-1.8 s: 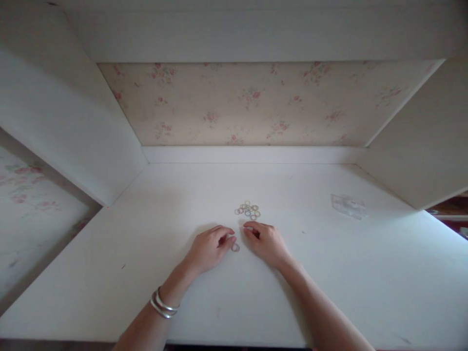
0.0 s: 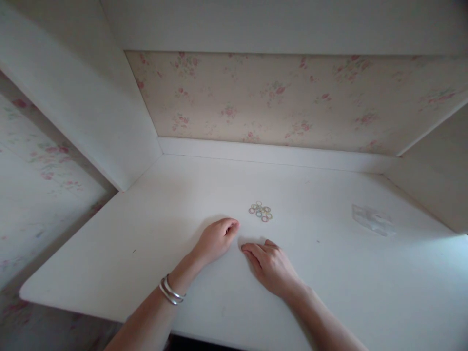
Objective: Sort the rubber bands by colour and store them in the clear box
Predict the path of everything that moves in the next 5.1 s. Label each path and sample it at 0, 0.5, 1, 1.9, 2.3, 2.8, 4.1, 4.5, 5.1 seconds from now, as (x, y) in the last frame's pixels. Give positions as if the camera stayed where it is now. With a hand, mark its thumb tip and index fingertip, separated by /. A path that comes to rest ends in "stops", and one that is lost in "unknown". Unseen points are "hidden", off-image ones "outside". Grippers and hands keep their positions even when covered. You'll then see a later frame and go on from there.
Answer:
pink rubber band: hidden hidden hidden hidden hidden hidden (252, 250) (253, 250) (247, 242)
left hand: (238, 225)/(240, 230) (240, 255)/(244, 244) (243, 254)/(245, 248) (239, 234)/(240, 236) (238, 231)/(240, 235) (238, 231)/(239, 236) (238, 234)/(239, 238) stops
right hand: (249, 253)/(243, 253) (253, 251)/(248, 248) (253, 250)/(248, 254) (272, 225)/(266, 220) (269, 223)/(265, 225) (281, 213)/(276, 217) (257, 253)/(253, 259) (261, 246)/(260, 252) (256, 247)/(247, 249)

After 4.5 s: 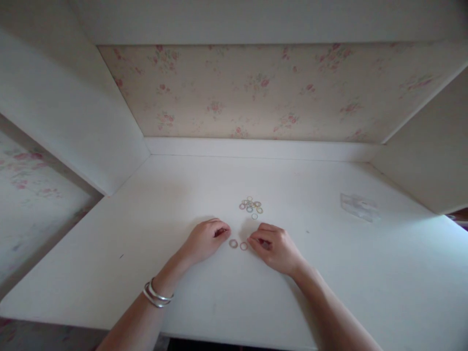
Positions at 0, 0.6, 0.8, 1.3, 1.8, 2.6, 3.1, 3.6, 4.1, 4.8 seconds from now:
pink rubber band: (244, 246) (237, 239) (233, 241) hidden hidden hidden hidden hidden hidden hidden
dark pink rubber band: (243, 206) (243, 206) (243, 206) (243, 206) (243, 206) (240, 207) (227, 219) stops
left hand: (229, 232)/(230, 236) (230, 232)/(231, 237) (230, 232)/(231, 238) (230, 232)/(231, 237) (238, 219)/(239, 222) (242, 207)/(241, 211) (233, 208)/(229, 212) (227, 233)/(228, 238) (231, 247)/(235, 248) (233, 247)/(236, 247)
right hand: (251, 241)/(251, 247) (246, 242)/(237, 246) (241, 246)/(233, 248) (247, 238)/(240, 243) (268, 212)/(264, 215) stops

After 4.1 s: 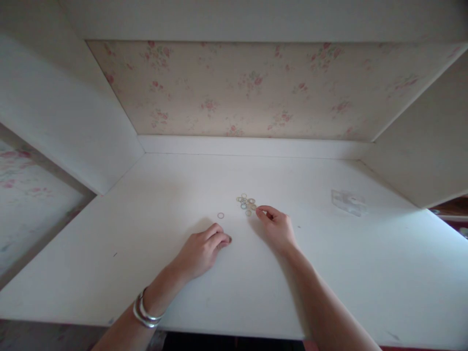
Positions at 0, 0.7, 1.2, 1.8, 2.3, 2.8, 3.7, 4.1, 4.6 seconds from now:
left hand: (225, 242)/(229, 243) (226, 242)/(230, 242) (227, 243)/(232, 243) (219, 226)/(221, 228) stops
right hand: (259, 210)/(256, 212) (259, 210)/(255, 212) (258, 210)/(254, 211) (246, 204)/(243, 203) (248, 208)/(243, 208) (231, 243)/(225, 244) (240, 228)/(236, 230) (254, 213)/(251, 213) (257, 210)/(253, 211)

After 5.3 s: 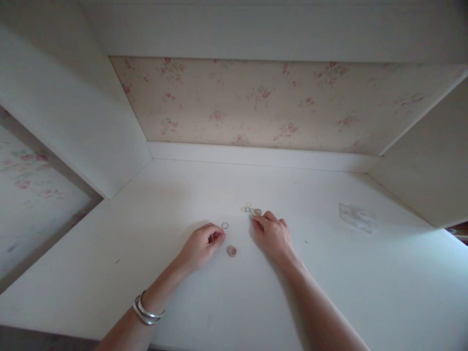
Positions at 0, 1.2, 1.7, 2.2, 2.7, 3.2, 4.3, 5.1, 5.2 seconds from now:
blue rubber band: hidden (250, 220) (250, 220) (250, 220) (250, 220) hidden (246, 251) stops
left hand: (224, 236)/(225, 239) (226, 225)/(229, 229) (221, 225)/(221, 226) (222, 227)/(223, 228) (222, 229)/(228, 227) stops
right hand: (256, 221)/(252, 220) (262, 249)/(255, 247) (256, 220)/(253, 220) (263, 214)/(260, 215) (260, 220)/(257, 220) (252, 224)/(251, 227) (248, 253)/(245, 256) (253, 219)/(251, 224) (252, 221)/(251, 226)

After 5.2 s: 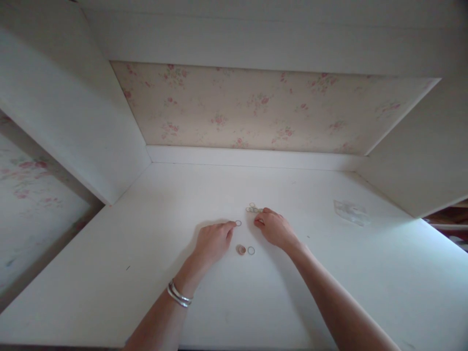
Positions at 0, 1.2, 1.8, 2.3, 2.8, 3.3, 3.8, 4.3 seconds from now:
left hand: (232, 229)/(237, 225) (231, 229)/(238, 225) (231, 225)/(235, 225) (255, 212)/(253, 213) (251, 210)/(253, 211) (249, 237)/(251, 238) (252, 250)/(252, 254) (234, 221)/(234, 221)
right hand: (258, 220)/(257, 226) (257, 254)/(252, 256) (266, 243)/(262, 246) (279, 227)/(273, 229) (280, 226)/(272, 228) (278, 226)/(272, 228) (276, 226)/(272, 228) (275, 229)/(269, 231)

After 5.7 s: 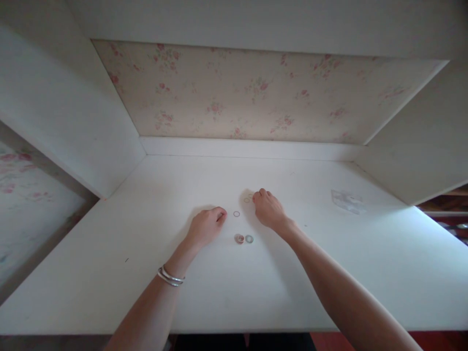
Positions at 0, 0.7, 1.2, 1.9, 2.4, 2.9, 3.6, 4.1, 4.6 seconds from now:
right hand: (260, 203)/(256, 201) (256, 242)/(253, 244) (259, 239)/(255, 240) (257, 243)/(252, 243) (258, 243)/(252, 239) (254, 241)/(251, 232) (257, 242)/(251, 234) (257, 243)/(251, 232) (260, 243)/(253, 238)

